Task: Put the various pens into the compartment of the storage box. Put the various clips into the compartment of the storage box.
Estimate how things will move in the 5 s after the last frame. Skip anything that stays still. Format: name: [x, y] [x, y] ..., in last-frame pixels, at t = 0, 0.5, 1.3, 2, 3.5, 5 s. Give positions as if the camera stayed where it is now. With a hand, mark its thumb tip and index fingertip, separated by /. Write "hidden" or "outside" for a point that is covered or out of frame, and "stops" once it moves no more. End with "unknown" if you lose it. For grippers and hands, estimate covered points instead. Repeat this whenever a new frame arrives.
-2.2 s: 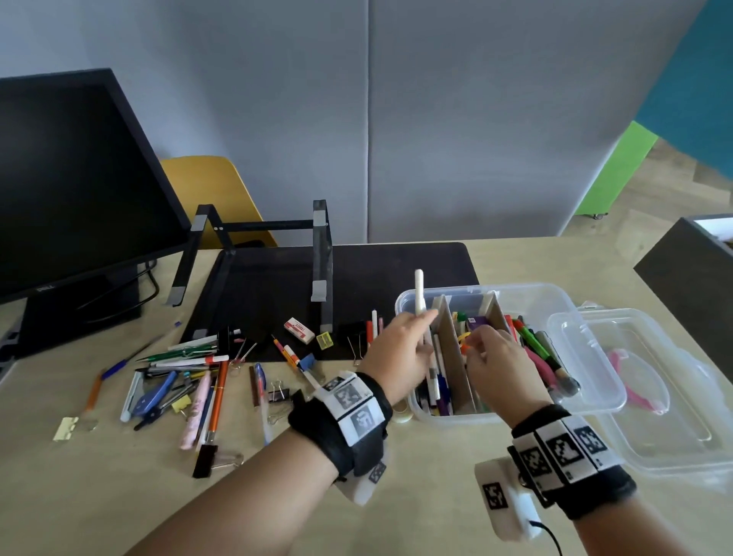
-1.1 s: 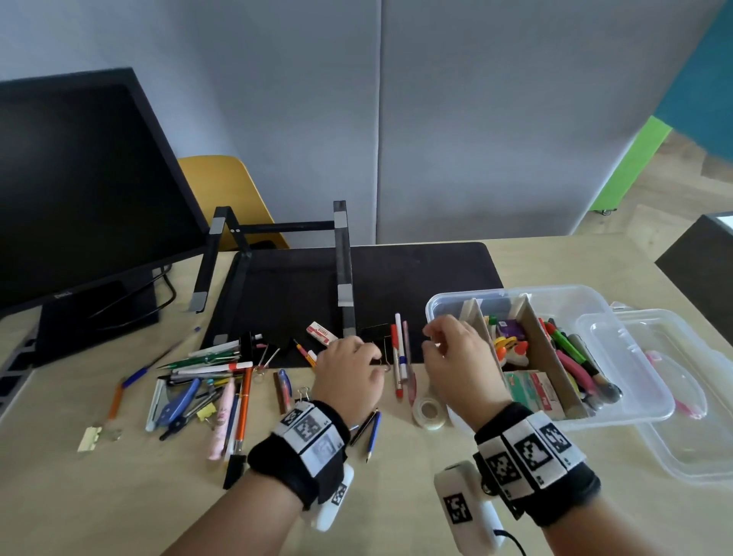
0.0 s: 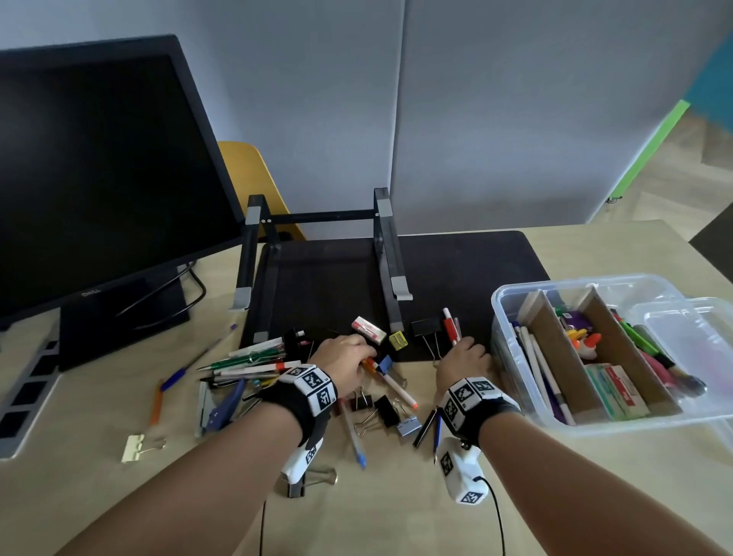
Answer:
bunch of red and white markers: [452, 332] [464, 329] [527, 305] [531, 350] [539, 363] [539, 363]
white marker with orange cap: [392, 384] [393, 388] [480, 328] [533, 306] [555, 363] [539, 367]
roll of clear tape: [494, 413] [494, 413] [494, 413] [494, 413] hidden [475, 418]
left hand: [364, 364]/[378, 348] [367, 367]/[376, 363] [437, 335]/[430, 337] [491, 316]/[483, 305] [560, 376]/[545, 370] [369, 350]/[371, 336]
right hand: [450, 357]/[465, 349] [463, 356]/[471, 348] [528, 335]/[529, 308] [543, 378]/[534, 369] [615, 360]/[609, 370] [490, 434]/[475, 411]

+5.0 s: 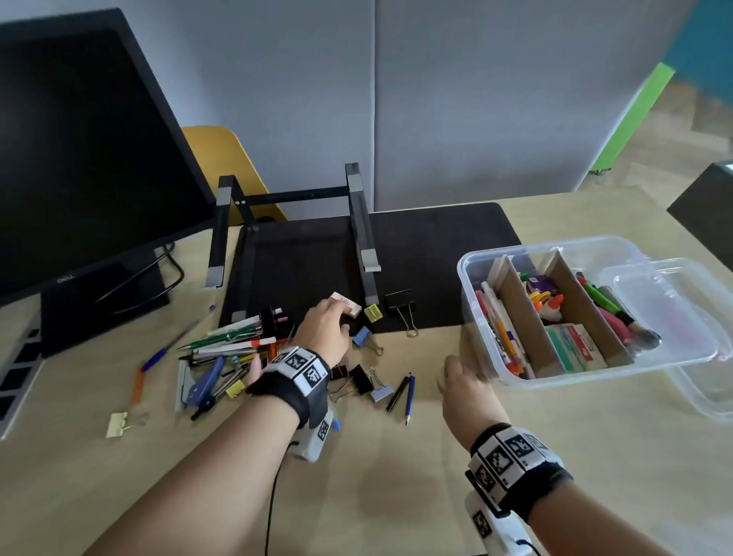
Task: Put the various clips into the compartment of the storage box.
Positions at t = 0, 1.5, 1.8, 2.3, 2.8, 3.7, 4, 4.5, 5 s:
white and red eraser: [346, 304] [425, 276] [451, 279] [503, 287] [547, 308] hidden hidden hidden hidden
roll of clear tape: [447, 382] [554, 322] [550, 339] hidden hidden hidden hidden hidden hidden
left hand: [343, 323]/[346, 309] [450, 279]/[449, 265] [476, 272]/[487, 263] [545, 292]/[542, 275] [571, 324]/[568, 319] [548, 319]/[535, 314] [450, 327]/[448, 326] [329, 383]/[332, 376] [331, 364]/[329, 343]
right hand: [459, 395]/[446, 375] [563, 314]/[541, 297] [551, 342]/[525, 321] [586, 306]/[576, 315] [623, 306]/[614, 318] [610, 303]/[602, 308] [550, 310]/[545, 316] [409, 364]/[401, 353] [377, 395]/[348, 366]

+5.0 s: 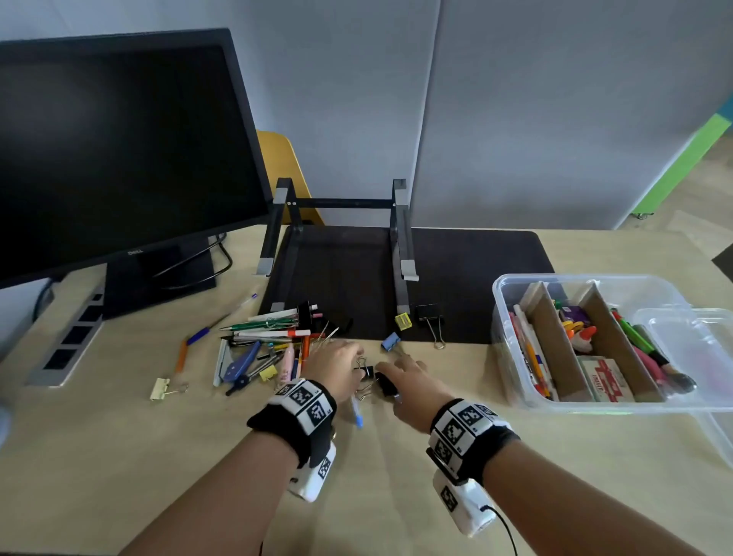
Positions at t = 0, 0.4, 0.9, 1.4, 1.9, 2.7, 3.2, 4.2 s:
medium black binder clip: [386, 384] [391, 374] [398, 369] [428, 350] [517, 309] [582, 331] [579, 344] hidden
small black binder clip: [365, 373] [363, 363] [358, 349] [379, 336] [440, 313] [502, 314] [517, 315] [578, 350]
left hand: [361, 362]/[360, 343] [359, 353]/[358, 354] [356, 337]/[351, 344] [381, 326]/[371, 333] [447, 306]/[442, 305] [524, 311]/[515, 306] [539, 313]/[530, 299] [592, 349]/[578, 346]
right hand: [401, 399]/[376, 367] [401, 386]/[383, 359] [398, 376]/[388, 350] [431, 358]/[423, 335] [510, 324]/[515, 289] [578, 333]/[583, 325] [588, 338]/[578, 347] [627, 340]/[620, 342]

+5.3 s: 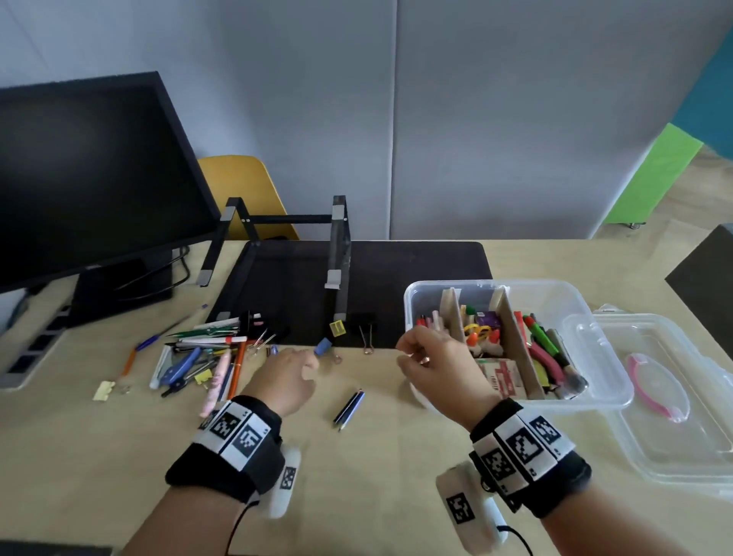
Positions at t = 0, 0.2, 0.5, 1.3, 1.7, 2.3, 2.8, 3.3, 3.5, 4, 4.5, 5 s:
blue binder clip: [323, 347] [323, 347] [323, 347] [328, 348] [367, 331] hidden hidden hidden hidden hidden hidden [488, 337]
large black binder clip: [364, 321] [364, 321] [364, 321] [364, 321] [360, 322] [358, 324] [364, 318] [387, 286] [429, 288] [489, 363] [480, 379] [480, 379]
large black binder clip: hidden hidden [236, 430] [248, 398] hidden hidden hidden [315, 304] [345, 306] [401, 322] [421, 325] [445, 321]
black binder clip with silver handles: [271, 332] [271, 332] [271, 332] [271, 332] [275, 329] [281, 324] [285, 323] hidden hidden hidden hidden hidden
left hand: [309, 375]/[317, 360] [256, 408]/[271, 390] [240, 432]/[256, 405] [260, 397]/[253, 400] [268, 340]/[273, 342] [283, 330]/[269, 328] [280, 310]/[275, 314] [316, 290]/[313, 292] [345, 288]/[339, 292] [394, 304]/[386, 308] [410, 305]/[404, 307] [427, 308]/[426, 306]
right hand: [401, 354]/[398, 349] [347, 369]/[346, 354] [335, 377]/[334, 361] [326, 350]/[332, 340] [367, 338]/[371, 327] [362, 334]/[362, 316] [363, 328]/[370, 317] [383, 290]/[389, 290] [429, 293]/[430, 299] [493, 362]/[493, 369] [489, 329]/[496, 345] [488, 338]/[482, 325]

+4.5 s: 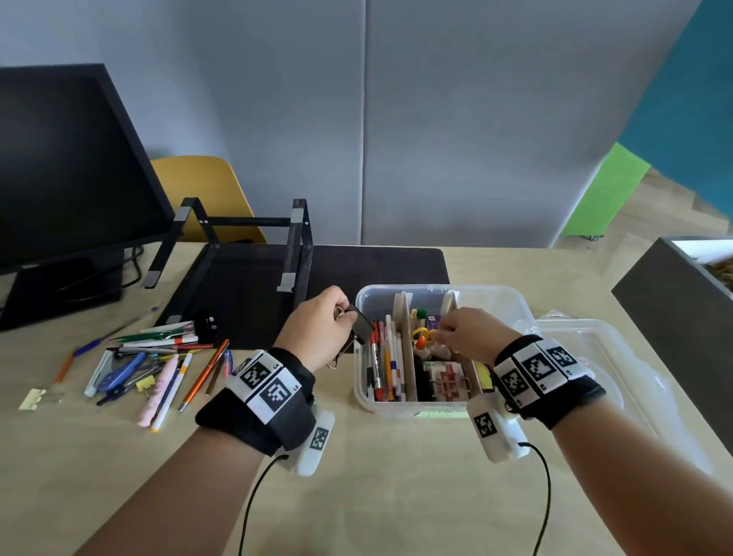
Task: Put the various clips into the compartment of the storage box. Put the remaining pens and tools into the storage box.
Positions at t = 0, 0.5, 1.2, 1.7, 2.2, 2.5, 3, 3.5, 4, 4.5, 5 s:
large black binder clip: [361, 327] [383, 323] [429, 337] [445, 358] [435, 354] [444, 359] [443, 361] [435, 361] stops
black binder clip with silver handles: hidden hidden hidden hidden [420, 348] [433, 341] hidden hidden hidden hidden hidden
left hand: [354, 307]/[348, 309] [371, 311]/[371, 309] [416, 322]/[416, 327] [426, 316]/[422, 330] [412, 318]/[420, 322] [421, 330]/[433, 332] [431, 377]/[430, 363] [403, 354]/[405, 341] [254, 381]/[258, 378] [169, 407]/[165, 415] [179, 380]/[174, 387]
right hand: [433, 332]/[440, 348] [434, 341]/[430, 329] [451, 342]/[446, 339] [453, 345]/[448, 350] [453, 360]/[431, 362] [460, 348]/[443, 349] [463, 358]/[447, 351] [445, 344]/[436, 337] [312, 380]/[306, 372] [299, 407]/[298, 405] [297, 397]/[306, 383]

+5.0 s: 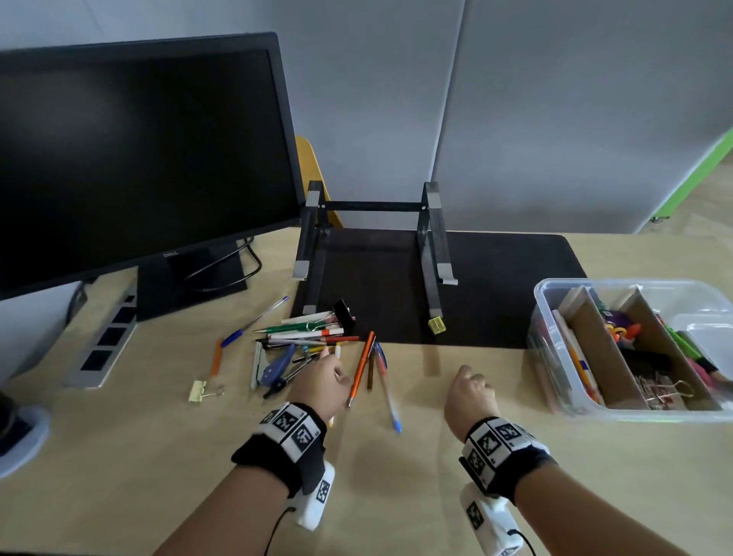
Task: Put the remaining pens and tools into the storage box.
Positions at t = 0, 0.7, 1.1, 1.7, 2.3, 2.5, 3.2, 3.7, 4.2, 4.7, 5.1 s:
clear pen with blue and red ends: [387, 386] [387, 386] [388, 381] [520, 298] [566, 337] [575, 345] hidden hidden hidden hidden hidden
orange pen and brown pencil: [361, 368] [366, 349] [361, 343] [446, 300] [489, 281] [505, 283] [576, 314] [581, 351] stops
left hand: [345, 375]/[339, 381] [367, 367]/[364, 381] [362, 352]/[360, 368] [449, 315]/[443, 332] [493, 316]/[507, 263] [514, 311]/[529, 295] [587, 353]/[582, 328] [581, 354]/[559, 350] [503, 343]/[497, 332] [338, 371]/[337, 372] [288, 370]/[288, 370]
right hand: [464, 394]/[465, 379] [426, 371]/[423, 370] [393, 389]/[402, 395] [528, 314]/[526, 311] [583, 357]/[574, 336] [599, 342]/[583, 327] [630, 351]/[619, 340] [624, 353]/[612, 343] [575, 348]/[566, 340] [409, 385]/[399, 376] [336, 400]/[328, 381]

